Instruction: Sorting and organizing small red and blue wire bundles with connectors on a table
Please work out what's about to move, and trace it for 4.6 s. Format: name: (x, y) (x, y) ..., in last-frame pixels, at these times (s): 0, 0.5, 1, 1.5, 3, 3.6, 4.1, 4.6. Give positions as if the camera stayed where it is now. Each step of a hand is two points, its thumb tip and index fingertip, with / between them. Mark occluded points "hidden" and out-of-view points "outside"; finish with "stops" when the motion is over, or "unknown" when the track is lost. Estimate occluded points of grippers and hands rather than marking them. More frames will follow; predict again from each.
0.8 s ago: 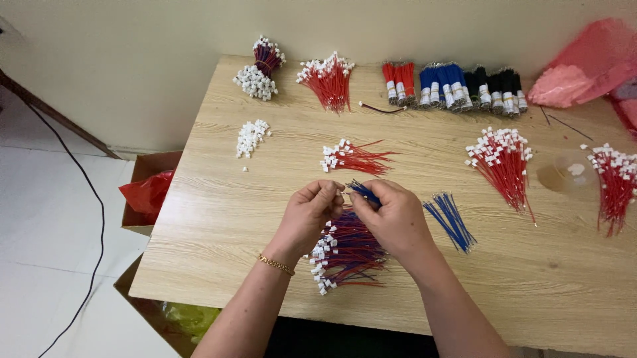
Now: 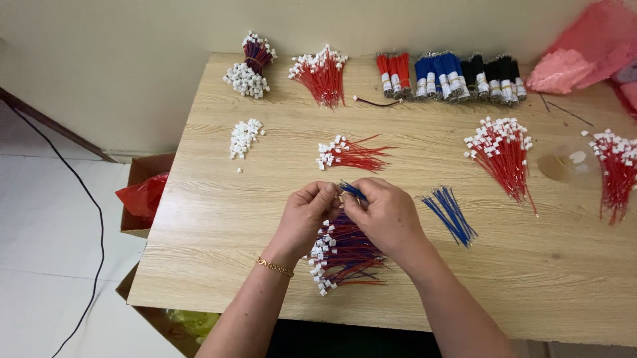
handful of blue wires: (353, 192) (348, 186) (406, 147) (401, 153) (382, 180) (366, 192) (360, 193) (382, 179)
red wire with white connector: hidden hidden hidden hidden (351, 177) (344, 193) (342, 198) (342, 203)
left hand: (332, 183)/(339, 192) (336, 184)/(341, 192) (324, 154)/(324, 152) (347, 142)/(347, 141) (336, 172)/(341, 166) (326, 188)/(335, 180) (330, 189)/(337, 183) (320, 205)/(324, 200)
right hand: (346, 196)/(348, 195) (342, 188)/(348, 192) (402, 149)/(393, 156) (393, 158)/(391, 163) (368, 179)/(368, 183) (349, 196)/(353, 194) (348, 195)/(352, 193) (373, 179)/(364, 186)

